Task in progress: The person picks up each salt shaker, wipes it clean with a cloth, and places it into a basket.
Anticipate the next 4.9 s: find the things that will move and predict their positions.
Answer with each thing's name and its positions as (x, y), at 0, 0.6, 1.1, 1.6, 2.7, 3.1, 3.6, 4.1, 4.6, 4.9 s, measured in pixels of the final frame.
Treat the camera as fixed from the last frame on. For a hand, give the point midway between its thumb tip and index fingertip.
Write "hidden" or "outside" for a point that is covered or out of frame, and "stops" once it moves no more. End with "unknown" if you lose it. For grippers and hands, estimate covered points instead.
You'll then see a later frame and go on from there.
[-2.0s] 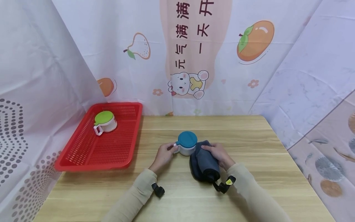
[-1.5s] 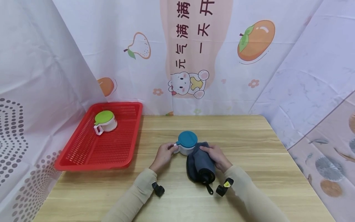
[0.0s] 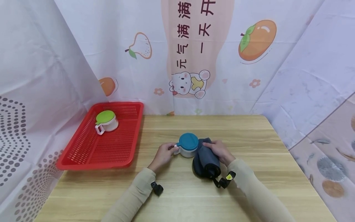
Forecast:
dark gray cloth: (206, 159) (204, 167) (201, 170) (203, 168) (209, 159) (209, 157) (209, 161) (207, 166) stops
right hand: (203, 147) (200, 153) (197, 156) (199, 153) (202, 145) (202, 144) (203, 146) (203, 152) stops

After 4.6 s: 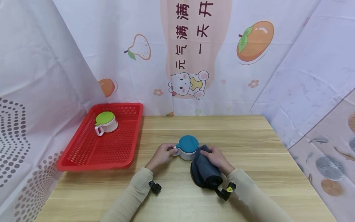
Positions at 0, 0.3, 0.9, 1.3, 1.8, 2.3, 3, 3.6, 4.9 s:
white salt shaker with blue lid: (188, 147) (188, 148) (187, 149) (187, 150) (187, 150) (187, 149) (187, 150) (186, 152) (187, 158)
dark gray cloth: (205, 168) (205, 168) (208, 164) (209, 158) (209, 156) (209, 161) (206, 169) (209, 168) (208, 156)
right hand: (200, 154) (201, 153) (201, 148) (201, 143) (200, 142) (202, 145) (201, 155) (201, 153) (194, 146)

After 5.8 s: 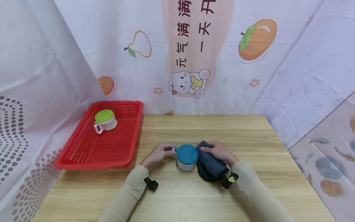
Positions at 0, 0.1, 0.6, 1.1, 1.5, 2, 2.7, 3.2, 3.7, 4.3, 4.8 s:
dark gray cloth: (211, 163) (211, 165) (211, 167) (211, 166) (210, 164) (207, 156) (200, 148) (199, 148) (206, 153) (211, 160) (210, 162)
right hand: (199, 149) (200, 150) (201, 153) (200, 151) (198, 149) (193, 144) (184, 143) (183, 142) (190, 144) (198, 149) (198, 149)

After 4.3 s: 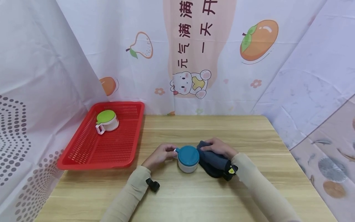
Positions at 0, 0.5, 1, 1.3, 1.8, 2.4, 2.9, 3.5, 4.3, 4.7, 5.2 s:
dark gray cloth: (212, 160) (212, 163) (211, 158) (207, 153) (198, 148) (198, 149) (205, 152) (208, 158) (211, 169) (212, 176) (210, 174)
right hand: (200, 150) (199, 150) (197, 149) (191, 146) (181, 144) (182, 147) (189, 147) (195, 149) (200, 154) (203, 160) (204, 157)

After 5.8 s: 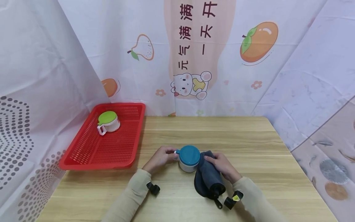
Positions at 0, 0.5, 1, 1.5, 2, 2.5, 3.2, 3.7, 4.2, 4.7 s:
white salt shaker with blue lid: (189, 158) (189, 157) (190, 153) stops
dark gray cloth: (209, 176) (208, 181) (213, 174) (218, 165) (221, 157) (219, 150) (213, 145) (212, 151) (211, 152) (211, 143)
right hand: (204, 160) (203, 164) (205, 158) (209, 151) (211, 143) (209, 140) (202, 140) (197, 143) stops

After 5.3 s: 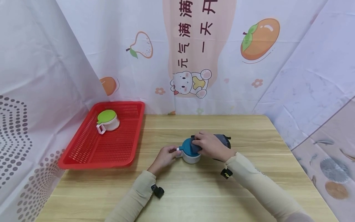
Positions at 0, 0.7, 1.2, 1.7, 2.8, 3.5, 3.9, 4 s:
dark gray cloth: (212, 144) (208, 142) (203, 140) (206, 139) (215, 147) stops
right hand: (193, 149) (185, 150) (182, 146) (185, 142) (196, 144) (197, 148) stops

